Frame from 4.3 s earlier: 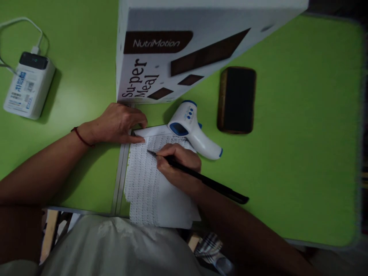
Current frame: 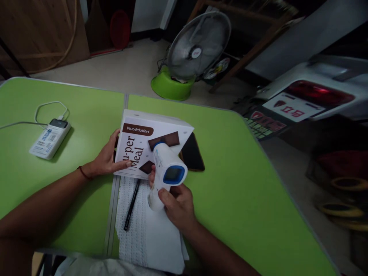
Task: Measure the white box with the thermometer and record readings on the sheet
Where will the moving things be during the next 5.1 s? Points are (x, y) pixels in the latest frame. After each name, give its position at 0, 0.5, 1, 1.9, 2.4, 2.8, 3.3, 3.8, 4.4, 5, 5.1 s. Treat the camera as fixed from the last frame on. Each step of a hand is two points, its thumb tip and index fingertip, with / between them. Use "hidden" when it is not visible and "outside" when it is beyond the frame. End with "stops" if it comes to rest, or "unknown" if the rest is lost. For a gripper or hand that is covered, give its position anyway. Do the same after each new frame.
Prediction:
black pen: (132, 203) (132, 203) (132, 203) (132, 203) (132, 203) (173, 203) (170, 195) stops
white and blue infrared thermometer: (164, 173) (164, 173) (164, 174) (161, 166) stops
white NutriMotion box: (152, 146) (152, 145) (152, 145) (141, 125) (145, 129) stops
left hand: (131, 165)/(128, 130) (131, 166)/(128, 131) (130, 167)/(127, 131) (126, 147)/(110, 117) (134, 166)/(136, 160) (135, 175)/(134, 169) (135, 179)/(135, 171) stops
right hand: (153, 187)/(151, 183) (153, 186)/(150, 180) (154, 187)/(151, 182) (158, 174)/(162, 163) (143, 188)/(132, 186) (152, 188)/(154, 190) (148, 186)/(148, 189) stops

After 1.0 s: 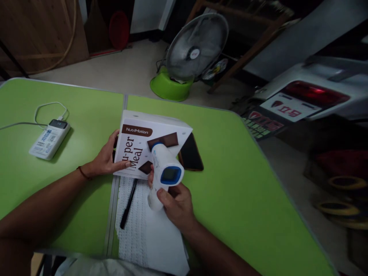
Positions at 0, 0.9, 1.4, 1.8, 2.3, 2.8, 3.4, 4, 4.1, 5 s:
black pen: (129, 202) (129, 202) (129, 202) (172, 202) (169, 195) (165, 194) (167, 193) (167, 194) (167, 194) (170, 195)
white and blue infrared thermometer: (163, 174) (161, 166) stops
white NutriMotion box: (151, 146) (141, 126) (144, 130) stops
left hand: (129, 167)/(126, 131) (125, 148)/(110, 118) (134, 167)/(136, 161) (134, 175)/(134, 170) (135, 179)/(134, 171) stops
right hand: (153, 187)/(150, 182) (157, 174)/(161, 163) (142, 188)/(132, 186) (152, 188)/(154, 190) (148, 186)/(147, 190) (146, 185)/(146, 188) (147, 185)/(147, 188) (148, 185)/(147, 189) stops

